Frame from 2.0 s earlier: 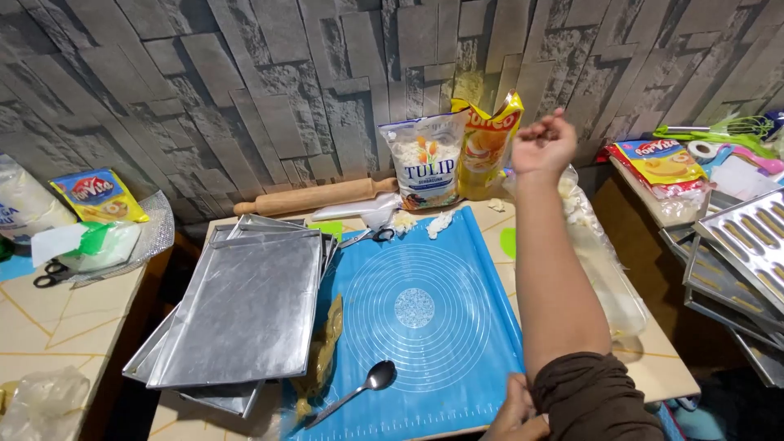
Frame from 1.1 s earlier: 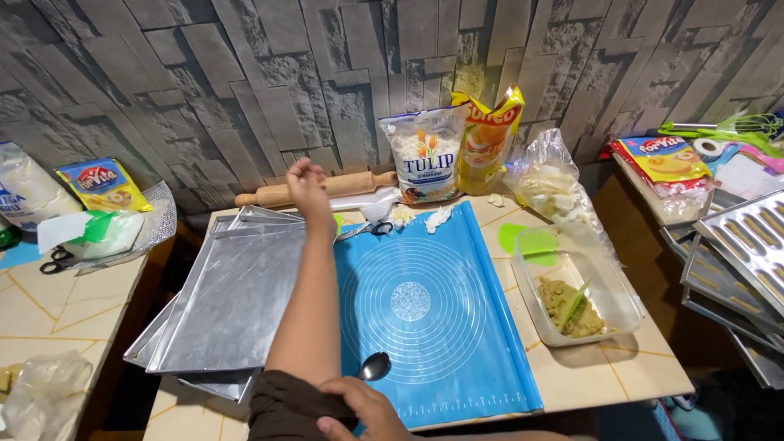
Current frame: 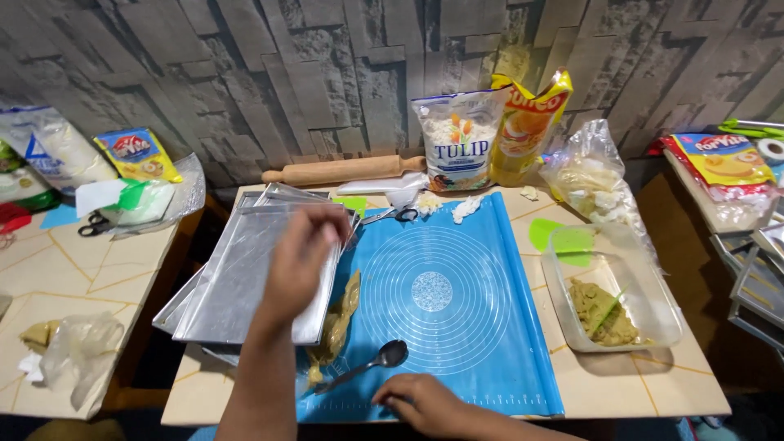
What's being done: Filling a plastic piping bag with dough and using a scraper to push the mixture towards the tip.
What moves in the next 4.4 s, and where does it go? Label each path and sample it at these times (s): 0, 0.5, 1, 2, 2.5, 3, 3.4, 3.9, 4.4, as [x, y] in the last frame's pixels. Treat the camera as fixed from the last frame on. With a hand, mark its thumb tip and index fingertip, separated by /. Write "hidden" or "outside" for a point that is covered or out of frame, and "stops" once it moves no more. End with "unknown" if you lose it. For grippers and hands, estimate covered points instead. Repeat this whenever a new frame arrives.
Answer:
metal spoon: [365, 366] [389, 376] [477, 325] [609, 249] stops
dough-filled piping bag: [336, 328] [336, 328] [334, 322] [384, 280] [428, 273] [421, 277] stops
left hand: [333, 235]/[343, 221] [319, 393]/[298, 366] [322, 366]/[309, 378] [391, 294]/[383, 260] [432, 313]/[409, 280] [420, 313]/[427, 301] [420, 315]/[428, 303] [419, 307]/[436, 301] [433, 295]/[441, 292]
right hand: [387, 402]/[373, 404] [339, 392]/[337, 388] [440, 334]/[442, 326] [653, 230]/[681, 200] [489, 281]/[491, 260] [426, 312]/[431, 270] [442, 319]/[437, 285] [427, 338]/[422, 314] [415, 377]/[401, 359]

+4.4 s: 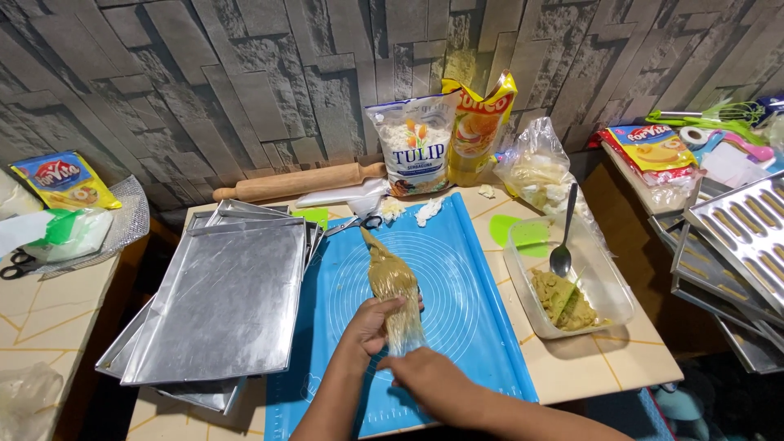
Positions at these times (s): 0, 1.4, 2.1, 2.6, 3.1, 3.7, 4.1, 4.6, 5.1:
dough-filled piping bag: [393, 288] [400, 302] [376, 305] [374, 304] [406, 264] [395, 295] [404, 302] [405, 296] [402, 292]
clear plastic dough container: [567, 279] [567, 279] [567, 279] [567, 279] [567, 279] [567, 279] [567, 279] [567, 279] [592, 282]
left hand: [406, 299]/[414, 294] [393, 310]/[396, 304] [348, 309]/[355, 308] [355, 326]/[343, 311] [356, 275]/[370, 285] [439, 340]/[446, 330] [381, 312]/[390, 294] [381, 332]/[391, 331] [376, 340]/[385, 339]
right hand: [397, 384]/[381, 367] [429, 302]/[423, 284] [449, 282]/[443, 272] [398, 326]/[391, 316] [443, 220]/[437, 230] [349, 276]/[349, 278] [369, 277]/[364, 269] [456, 222]/[466, 202] [484, 226]/[500, 207]

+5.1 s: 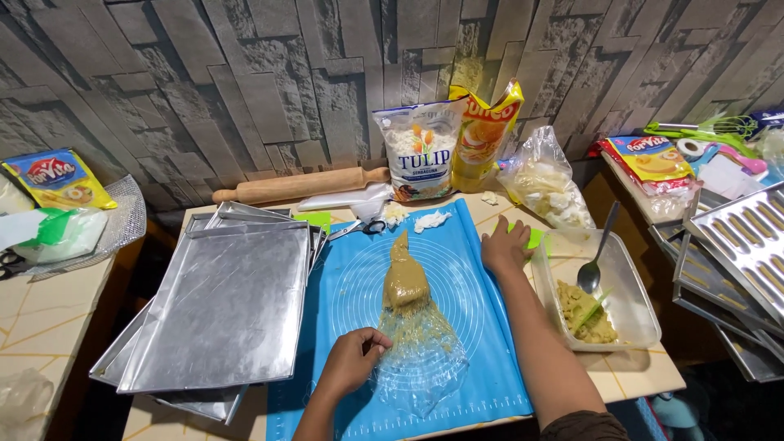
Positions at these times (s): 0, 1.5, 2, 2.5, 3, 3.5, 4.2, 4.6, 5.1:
dough-filled piping bag: [409, 300] [426, 293] [426, 293] [406, 298] [402, 302] [401, 296] [401, 300] stops
green dough scraper: [588, 312] [584, 273] [595, 259] [391, 344] [363, 368] [370, 346] [362, 372] [358, 372] [399, 337]
clear plastic dough container: [595, 292] [562, 274] stops
left hand: [380, 348]/[390, 348] [473, 315]/[482, 311] [412, 316]/[422, 309] [388, 385]/[387, 362] [388, 399]/[381, 396] [385, 401]/[384, 369] [385, 408]/[381, 390] [383, 409]/[380, 394] [371, 393]/[376, 382]
right hand: [487, 234]/[503, 215] [580, 270]/[574, 267] [592, 256]/[585, 240] [411, 349]/[396, 338] [386, 365]/[381, 361] [391, 344]/[385, 335] [386, 366]/[385, 368] [387, 367]/[382, 367] [434, 341]/[413, 329]

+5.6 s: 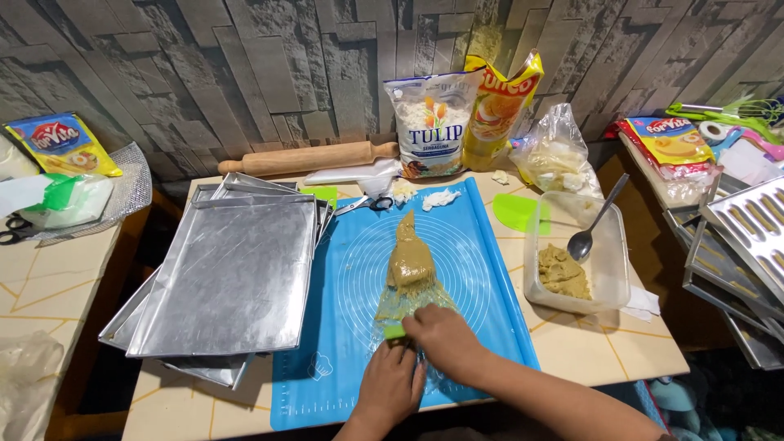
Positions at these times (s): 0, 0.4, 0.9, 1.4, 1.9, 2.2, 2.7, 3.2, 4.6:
green dough scraper: [397, 331] [390, 326] [370, 337] [365, 316] [378, 290] [423, 305] [418, 317] [401, 324] [441, 319]
left hand: [424, 364]/[418, 344] [421, 367]/[421, 349] [403, 375]/[395, 352] [400, 374]/[396, 349] [392, 369]/[396, 341] [404, 353]/[401, 333] [435, 366]/[430, 340] [429, 367]/[426, 350] [468, 390]/[463, 349]
right hand: [419, 336]/[416, 328] [406, 321]/[408, 327] [391, 337]/[389, 336] [389, 321]/[384, 322] [404, 303]/[390, 292] [448, 318]/[438, 313] [445, 329]/[439, 324] [416, 319]/[418, 325] [465, 334]/[459, 324]

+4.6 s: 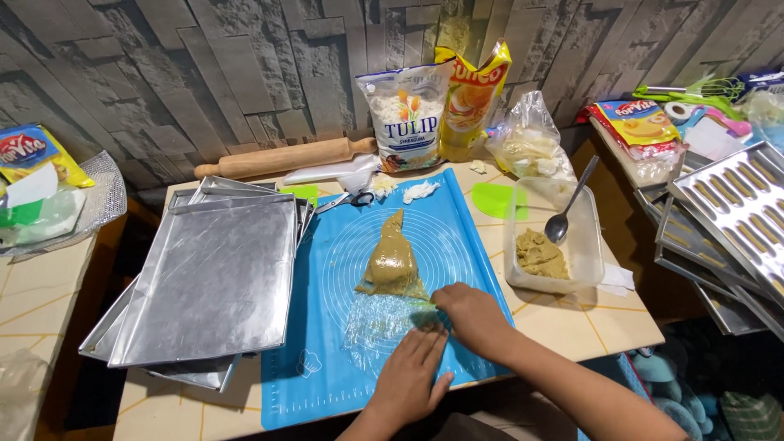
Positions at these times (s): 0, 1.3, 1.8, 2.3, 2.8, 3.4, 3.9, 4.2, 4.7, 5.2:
green dough scraper: [425, 306] [419, 319] [420, 326] [417, 307] [412, 326] [415, 311] [408, 290] [401, 318] [376, 347] [387, 326]
left hand: [453, 372]/[446, 333] [447, 382]/[451, 349] [447, 385]/[449, 355] [448, 388]/[452, 351] [443, 378]/[436, 338] [440, 379]/[443, 337] [448, 381]/[448, 335] [447, 382]/[439, 348] [393, 377]/[378, 359] [393, 378]/[383, 345]
right hand: [448, 319]/[443, 309] [442, 320]/[437, 319] [439, 322]/[437, 323] [442, 310]/[436, 308] [429, 318]/[428, 318] [433, 305]/[429, 303] [425, 287]/[419, 283] [423, 319]/[418, 310] [396, 343]/[395, 343] [415, 327]/[408, 324]

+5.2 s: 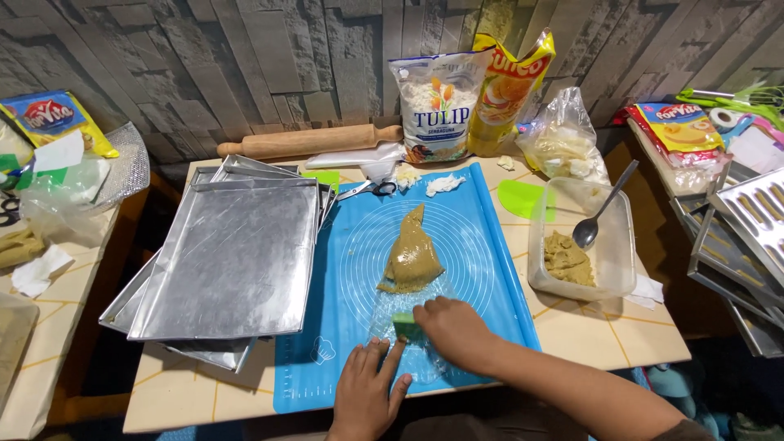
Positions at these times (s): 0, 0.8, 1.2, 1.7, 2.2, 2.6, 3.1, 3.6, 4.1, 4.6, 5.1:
dough-filled piping bag: [412, 269] [413, 271] [413, 269] [413, 270] [413, 266] [413, 260] [415, 265] [412, 252] [413, 249] [417, 263] [413, 257]
green dough scraper: [405, 322] [426, 308] [415, 321] [392, 317] [384, 304] [407, 282] [377, 320] [394, 276] [380, 273] [420, 316] [409, 289]
left hand: [409, 376]/[401, 341] [432, 371]/[428, 336] [432, 371]/[427, 337] [430, 378]/[426, 352] [426, 379]/[426, 356] [440, 386]/[442, 346] [422, 374]/[415, 342] [424, 373]/[418, 330] [425, 374]/[418, 331] [450, 363]/[445, 323] [455, 367]/[451, 325]
right hand: [434, 326]/[427, 322] [450, 316]/[447, 313] [442, 324]/[433, 317] [415, 315]/[411, 316] [405, 308]/[401, 308] [429, 289]/[423, 282] [401, 324]/[398, 322] [413, 291]/[401, 280] [390, 284]/[393, 275] [437, 311]/[434, 307] [431, 293]/[422, 286]

